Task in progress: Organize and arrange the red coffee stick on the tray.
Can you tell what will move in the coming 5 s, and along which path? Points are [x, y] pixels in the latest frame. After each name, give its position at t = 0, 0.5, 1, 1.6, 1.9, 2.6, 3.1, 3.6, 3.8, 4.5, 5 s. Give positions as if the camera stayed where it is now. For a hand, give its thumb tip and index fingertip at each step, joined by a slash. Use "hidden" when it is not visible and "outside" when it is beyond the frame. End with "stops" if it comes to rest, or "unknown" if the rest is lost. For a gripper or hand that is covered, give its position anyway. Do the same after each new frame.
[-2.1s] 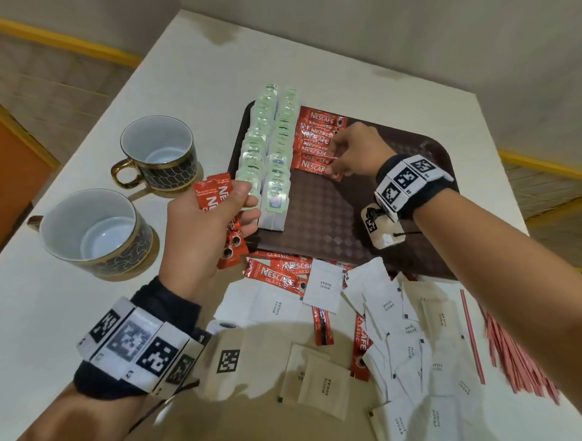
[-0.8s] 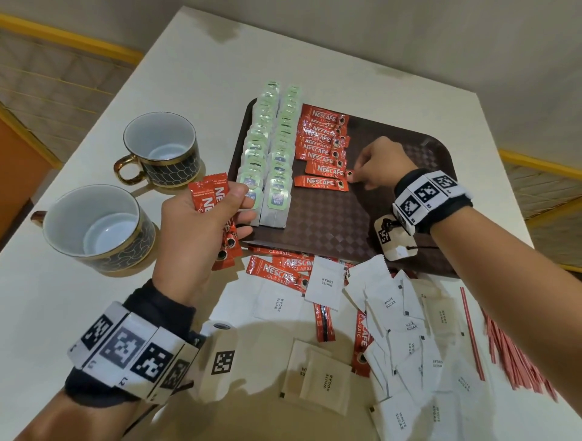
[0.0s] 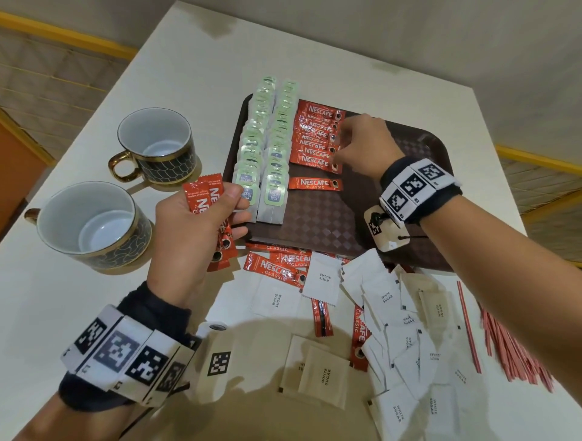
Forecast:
small bunch of red Nescafe sticks: [212, 220] [210, 223] [210, 222] [243, 194] [264, 197] [294, 200] [315, 174] [314, 179] [311, 179] [308, 173] [315, 181]
large bunch of red Nescafe sticks: [277, 266] [277, 266] [277, 266] [277, 266] [277, 266] [277, 266] [277, 266] [277, 266] [277, 266] [277, 266] [291, 272]
red Nescafe coffee stick: [315, 184] [313, 166] [308, 161] [314, 167] [319, 172] [319, 172] [319, 172] hidden hidden hidden hidden
left hand: [233, 184]/[235, 183] [232, 186]/[234, 184] [232, 186]/[235, 183] [242, 149]/[266, 150] [266, 150]/[297, 153] [278, 177]/[281, 174] [242, 181]/[238, 169] [254, 198]/[251, 185] [266, 215]/[268, 205] [272, 252]/[271, 230] [281, 264]/[293, 261]
right hand: [328, 159]/[336, 149] [319, 174]/[326, 164] [314, 168]/[318, 155] [282, 166]/[295, 174] [260, 212]/[270, 217] [314, 211]/[309, 196] [326, 175]/[328, 169] [318, 169]/[320, 155] [316, 174]/[313, 165] [323, 171]/[324, 169] [318, 258]/[309, 252]

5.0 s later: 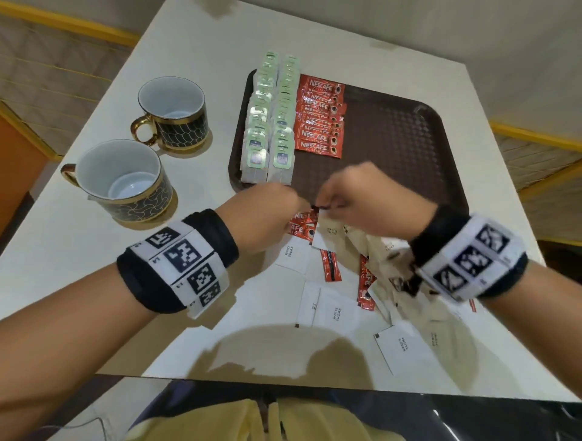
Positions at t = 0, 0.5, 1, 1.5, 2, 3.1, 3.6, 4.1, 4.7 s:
large bunch of red Nescafe sticks: [301, 225] [303, 244] [320, 236] [296, 193] [296, 168] [288, 182] [235, 179] [282, 191] [262, 194]
red Nescafe coffee stick: [366, 283] [366, 283] [366, 283] [366, 283] [366, 283] hidden [359, 310] [405, 255] [277, 211]
left hand: [291, 218]/[302, 216] [296, 239]/[301, 217] [292, 231]/[301, 223] [275, 212]/[283, 192] [306, 167]/[287, 192] [330, 208]/[323, 194] [278, 133]/[271, 178] [334, 155]/[324, 175] [299, 167]/[298, 170]
right hand: [325, 209]/[317, 205] [342, 240]/[330, 241] [367, 223]/[348, 220] [388, 231]/[374, 241] [337, 230]/[340, 229] [303, 163]/[308, 155] [357, 314]/[373, 318] [399, 270]/[415, 286] [331, 246]/[336, 262]

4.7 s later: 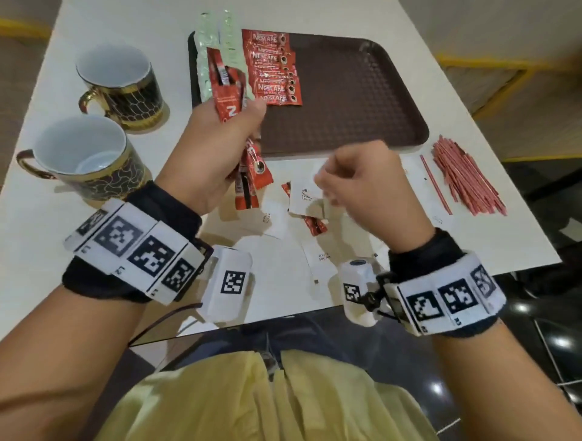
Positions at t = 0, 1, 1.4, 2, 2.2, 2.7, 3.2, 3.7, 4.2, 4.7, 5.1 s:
large bunch of red Nescafe sticks: [238, 130] [276, 133] [251, 128] [258, 131] [253, 128] [229, 139] [223, 143] [231, 147] [234, 144] [225, 144] [242, 121]
red Nescafe coffee stick: [306, 212] [277, 156] hidden hidden hidden hidden hidden hidden hidden hidden hidden
red Nescafe coffee stick: [370, 154] [370, 154] [370, 154] [355, 159] [352, 167] [345, 188] [341, 195] [331, 193] [321, 191] [340, 141] [271, 105]
left hand: [268, 98]/[267, 101] [317, 119]/[306, 120] [284, 109]/[276, 102] [291, 109]/[283, 108] [286, 107]/[278, 102] [262, 118]/[255, 110] [258, 122]/[249, 118] [263, 124]/[253, 120] [265, 116]/[261, 117] [237, 97]/[241, 119] [258, 71]/[273, 83]
right hand: [315, 174]/[322, 188] [301, 169]/[310, 198] [395, 173]/[390, 188] [360, 150]/[370, 143] [350, 154]/[364, 143] [354, 172]/[367, 172] [347, 186]/[349, 168] [336, 190]/[332, 178] [340, 188]/[334, 183] [357, 136]/[357, 148] [287, 116]/[285, 121]

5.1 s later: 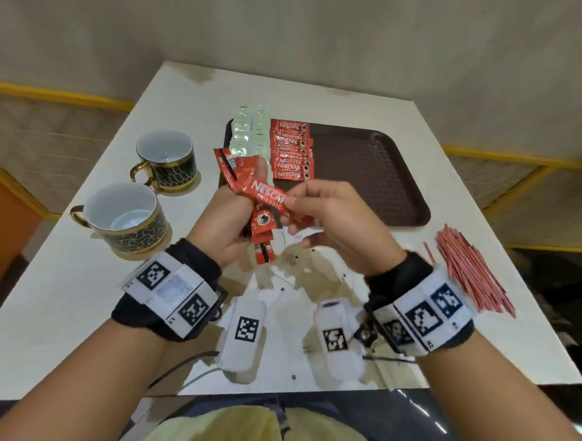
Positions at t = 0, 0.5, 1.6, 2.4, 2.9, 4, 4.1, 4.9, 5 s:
large bunch of red Nescafe sticks: [252, 202] [253, 197] [220, 193] [212, 197] [211, 200] [203, 203] stops
red Nescafe coffee stick: [273, 197] [279, 190] [309, 174] [298, 186] [292, 190] [279, 173] [279, 173] [291, 177] [290, 176]
left hand: [270, 166]/[282, 175] [260, 148]/[272, 173] [239, 158]/[242, 169] [229, 163]/[230, 173] [227, 166]/[229, 176] [220, 170]/[223, 181] [219, 170]/[221, 181] [214, 172]/[215, 183] [216, 170]/[217, 185]
right hand: [287, 204]/[284, 209] [285, 207]/[282, 207] [317, 180]/[317, 177] [297, 182]/[300, 175] [296, 194]/[295, 187] [296, 175]/[289, 178] [296, 176]/[288, 180] [301, 172]/[287, 157] [299, 169]/[287, 158]

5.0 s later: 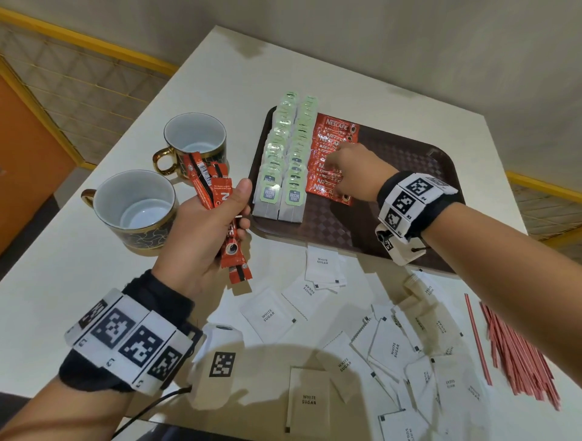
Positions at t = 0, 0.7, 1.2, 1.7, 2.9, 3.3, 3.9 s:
large bunch of red Nescafe sticks: [221, 216] [276, 187] [299, 208] [331, 220] [323, 209] [299, 212] [289, 202]
red Nescafe coffee stick: [328, 192] [341, 188] stops
few red Nescafe sticks: hidden [289, 194] [376, 184] [362, 186] [380, 164] [351, 187] [334, 185]
left hand: [245, 178]/[244, 193] [278, 128]/[307, 136] [320, 174]/[327, 180] [361, 238]/[353, 222] [356, 228]/[350, 214] [337, 178]/[332, 182] [333, 169]/[323, 181]
right hand: [339, 180]/[327, 164] [287, 211]/[298, 217] [386, 207]/[375, 192] [374, 212]/[368, 210] [391, 190]/[385, 187] [354, 214]/[359, 212] [356, 216]/[355, 203]

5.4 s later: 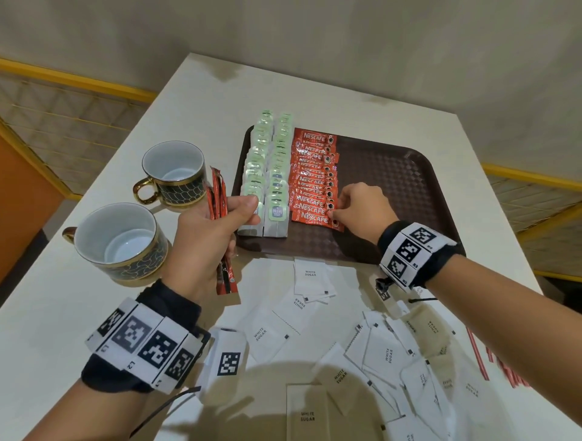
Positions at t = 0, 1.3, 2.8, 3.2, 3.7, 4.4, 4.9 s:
large bunch of red Nescafe sticks: [221, 230] [220, 231] [295, 219] [299, 225] [298, 228] [281, 234] [275, 238]
few red Nescafe sticks: [316, 215] [307, 214] hidden hidden [329, 230] [329, 230] hidden
red Nescafe coffee stick: hidden hidden [345, 225] [338, 241] [358, 236] [349, 254] [327, 233]
left hand: [248, 195]/[250, 200] [247, 196]/[247, 202] [320, 223]/[318, 206] [332, 235]/[335, 215] [323, 230]/[321, 211] [314, 229]/[307, 226] [308, 231]/[313, 217]
right hand: [328, 210]/[338, 211] [313, 216]/[314, 202] [349, 239]/[329, 223] [334, 255]/[338, 225] [363, 233]/[348, 243] [347, 251]/[354, 208] [348, 240]/[360, 245]

